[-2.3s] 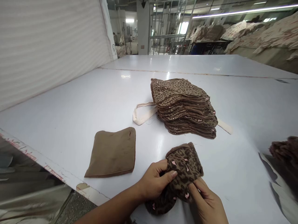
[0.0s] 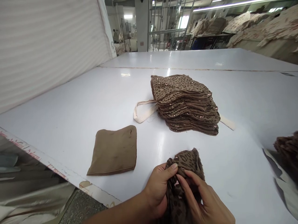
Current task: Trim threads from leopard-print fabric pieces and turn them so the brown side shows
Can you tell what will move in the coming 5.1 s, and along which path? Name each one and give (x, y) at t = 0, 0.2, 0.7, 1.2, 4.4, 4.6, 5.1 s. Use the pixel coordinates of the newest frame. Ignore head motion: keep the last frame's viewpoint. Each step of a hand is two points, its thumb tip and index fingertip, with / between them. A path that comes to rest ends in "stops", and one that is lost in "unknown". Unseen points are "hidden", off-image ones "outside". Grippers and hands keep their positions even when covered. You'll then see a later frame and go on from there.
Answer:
leopard-print fabric piece with brown reverse: (183, 184) (182, 184) (180, 171) (181, 172) (200, 178) (202, 181) (199, 200)
left hand: (178, 164)/(185, 167) (179, 163)/(186, 168) (182, 165)/(183, 173) (181, 169)/(180, 165) (205, 209)/(210, 212) (201, 208)/(206, 210) (201, 200)/(189, 196)
right hand: (186, 185)/(183, 173) (187, 182)/(187, 173) (187, 177)/(183, 169) (187, 175)/(181, 174) (227, 175)/(226, 186) (236, 171)/(233, 184) unknown

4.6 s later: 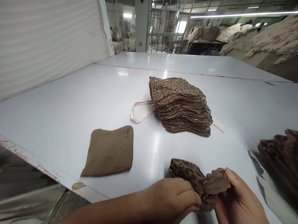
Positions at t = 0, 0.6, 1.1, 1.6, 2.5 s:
leopard-print fabric piece with brown reverse: (197, 180) (194, 199) (190, 170) (194, 185) (185, 182)
left hand: (196, 206)/(200, 208) (196, 198)/(184, 195) (191, 181)/(182, 171) (181, 191)/(171, 196) (174, 158)/(169, 158)

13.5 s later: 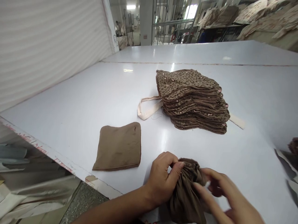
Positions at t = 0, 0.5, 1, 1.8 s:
leopard-print fabric piece with brown reverse: (187, 190) (194, 189) (188, 185) (185, 192)
left hand: (179, 161)/(178, 170) (185, 173)/(184, 179) (183, 180)/(186, 184) (186, 175)/(180, 178)

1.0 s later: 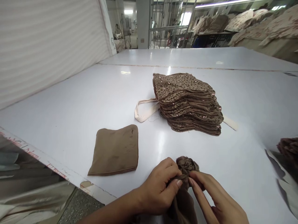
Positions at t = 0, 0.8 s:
leopard-print fabric piece with brown reverse: (185, 188) (182, 196)
left hand: (180, 183)/(182, 187) (182, 178)/(176, 181)

